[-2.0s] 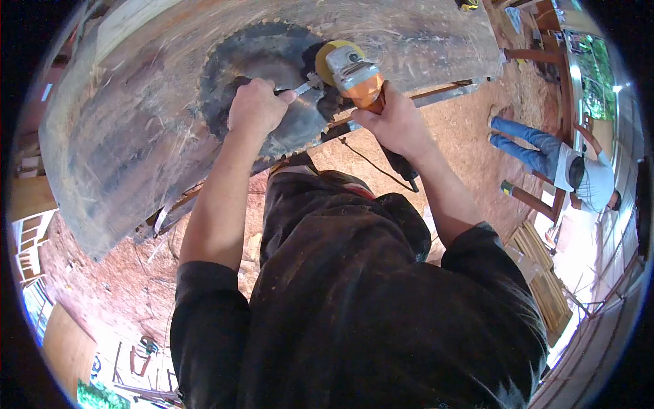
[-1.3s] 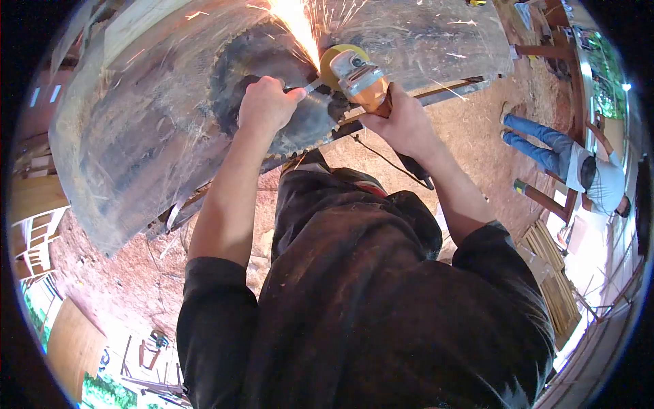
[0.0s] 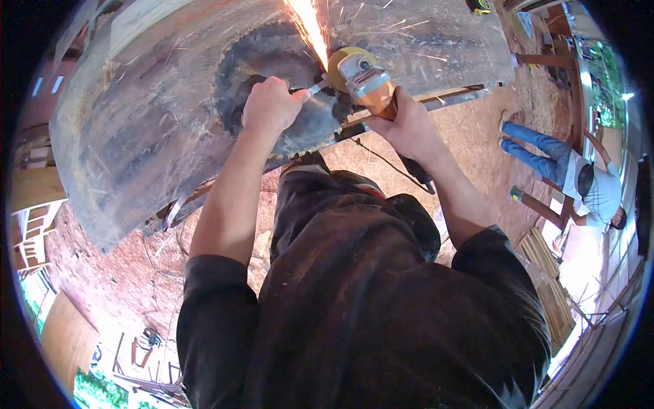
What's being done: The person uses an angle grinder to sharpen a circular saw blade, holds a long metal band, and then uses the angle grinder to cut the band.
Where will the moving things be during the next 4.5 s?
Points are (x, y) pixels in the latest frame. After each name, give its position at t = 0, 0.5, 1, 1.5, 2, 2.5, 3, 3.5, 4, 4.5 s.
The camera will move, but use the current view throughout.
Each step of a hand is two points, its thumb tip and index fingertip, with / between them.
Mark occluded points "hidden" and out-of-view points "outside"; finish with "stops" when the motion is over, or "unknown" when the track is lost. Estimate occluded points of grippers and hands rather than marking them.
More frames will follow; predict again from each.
orange and black angle grinder: (381, 102) (379, 99) (377, 103) (377, 99) (378, 95) (374, 98) (376, 100) (377, 98) (441, 111) (461, 129)
long toothed metal band: (315, 89) (315, 89) (315, 89) (315, 88) (316, 89) (315, 89) (314, 90) (314, 89) (289, 95) (305, 83)
left hand: (309, 91)/(281, 97) (310, 90)/(280, 96) (307, 92)/(283, 94) (306, 94)/(283, 95) (309, 91)/(285, 93) (308, 92)/(284, 93) (308, 91)/(284, 92) (304, 92)/(283, 94) (304, 113)/(295, 116) (303, 111)/(276, 130)
right hand: (373, 117)/(388, 102) (372, 113)/(387, 96) (372, 115)/(387, 99) (369, 112)/(384, 94) (370, 105)/(387, 91) (367, 113)/(383, 94) (367, 114)/(384, 97) (371, 112)/(386, 96) (435, 97)/(437, 98) (460, 116)/(458, 117)

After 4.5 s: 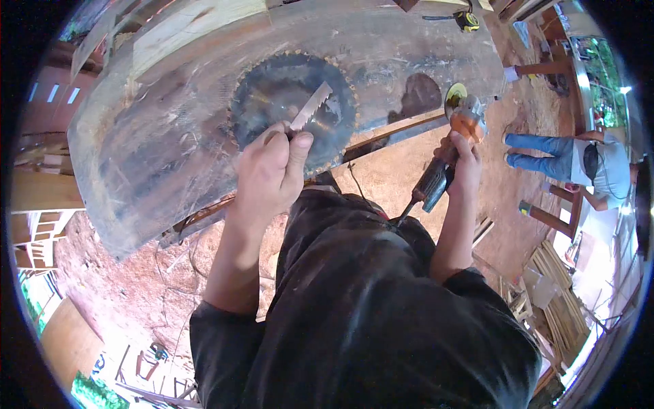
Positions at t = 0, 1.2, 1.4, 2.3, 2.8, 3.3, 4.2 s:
orange and black angle grinder: (455, 143) (456, 138) (460, 140) (455, 145) (425, 124) (389, 132) (384, 135)
long toothed metal band: (309, 108) (373, 157) (425, 192) (436, 210) (316, 118) (323, 118) (324, 119)
left hand: (307, 132)/(285, 148) (364, 188)/(333, 198) (413, 211)/(383, 234) (409, 206)/(397, 241) (317, 123)/(304, 142) (316, 122)/(302, 128) (318, 123)/(306, 129)
right hand: (453, 131)/(452, 132) (454, 126)/(453, 126) (456, 129)/(456, 130) (453, 132)/(451, 132) (417, 119)/(421, 113) (380, 144)/(396, 129) (376, 147)/(390, 131)

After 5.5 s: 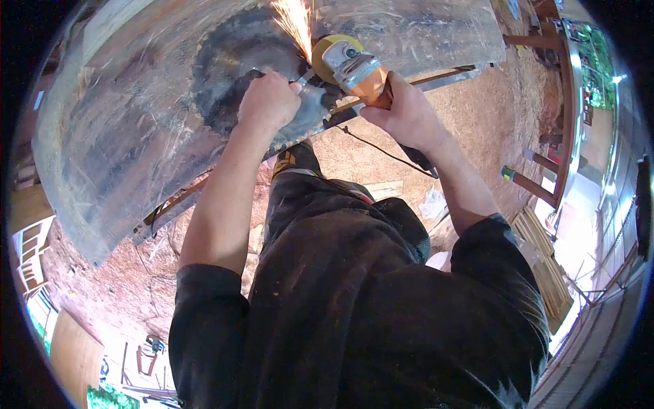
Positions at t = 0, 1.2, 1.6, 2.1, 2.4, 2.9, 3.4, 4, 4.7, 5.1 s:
orange and black angle grinder: (375, 93) (374, 91) (371, 84) (417, 90) (448, 125) (450, 100) (486, 71) (496, 70) (484, 51) (478, 47)
long toothed metal band: (305, 79) (304, 80) (304, 80) (295, 75) (327, 114) (368, 137) (332, 179) (319, 213) (335, 246) (382, 228)
left hand: (297, 83)/(277, 92) (297, 82)/(276, 94) (297, 85)/(278, 93) (297, 86)/(279, 101) (346, 165)/(313, 157) (389, 167)/(354, 174) (241, 238)/(263, 233) (229, 408)/(249, 397) outside outside
right hand: (367, 105)/(385, 87) (368, 103)/(384, 86) (364, 98)/(380, 79) (412, 73)/(410, 71) (463, 105)/(454, 105) (461, 84)/(447, 84) (501, 63)/(483, 49) (497, 68)/(482, 63) (477, 54)/(478, 48) (467, 43)/(466, 39)

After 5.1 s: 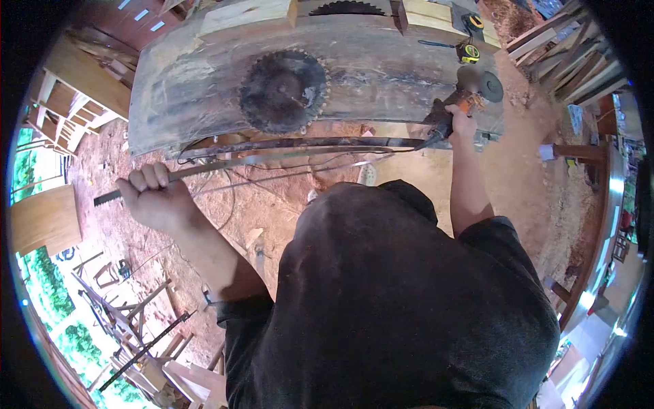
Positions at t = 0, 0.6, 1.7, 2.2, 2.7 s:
orange and black angle grinder: (461, 108) (470, 125) (435, 93) (398, 89) (397, 83)
long toothed metal band: (261, 158) (361, 137) (254, 195) (299, 167) (310, 153)
left hand: (115, 179)/(137, 190) (264, 87)/(290, 79) (442, 180)/(454, 171) (417, 172)/(427, 165) (439, 176)/(433, 174)
right hand: (448, 102)/(455, 103) (459, 123)/(456, 120) (411, 99)/(418, 100) (384, 93)/(394, 94) (420, 89)/(422, 99)

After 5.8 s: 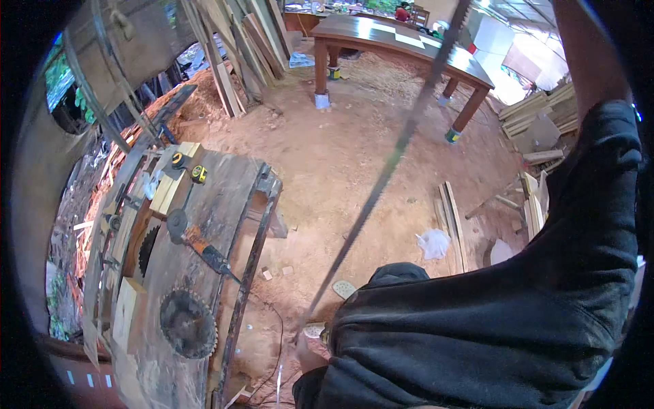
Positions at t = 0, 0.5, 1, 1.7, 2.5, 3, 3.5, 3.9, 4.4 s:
long toothed metal band: hidden hidden (349, 223) (264, 323) (267, 274) (292, 263) (258, 312) (333, 397) outside

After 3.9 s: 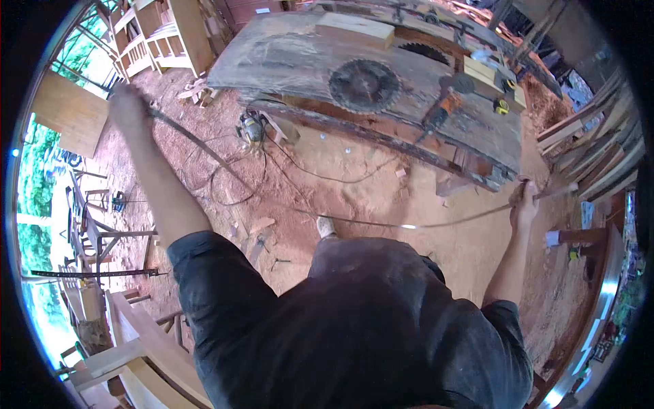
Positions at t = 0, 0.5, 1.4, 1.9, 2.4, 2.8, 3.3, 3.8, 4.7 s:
long toothed metal band: (332, 218) (294, 151) (399, 84) (424, 122) (427, 143) (425, 110) (374, 86) (359, 109) (296, 103)
left hand: (121, 79)/(133, 83) (258, 111)/(258, 113) (361, 93)/(360, 100) (232, 29)/(228, 55) (228, 29)/(220, 41) outside outside/(273, 9) (302, 39)/(291, 45) (346, 96)/(331, 102)
right hand: (529, 179)/(520, 173) (425, 90)/(404, 76) (390, 81)/(381, 80) (505, 152)/(494, 145) (496, 187)/(491, 182) (488, 172)/(484, 167) (488, 159)/(483, 155) (493, 184)/(489, 184) (441, 95)/(441, 101)

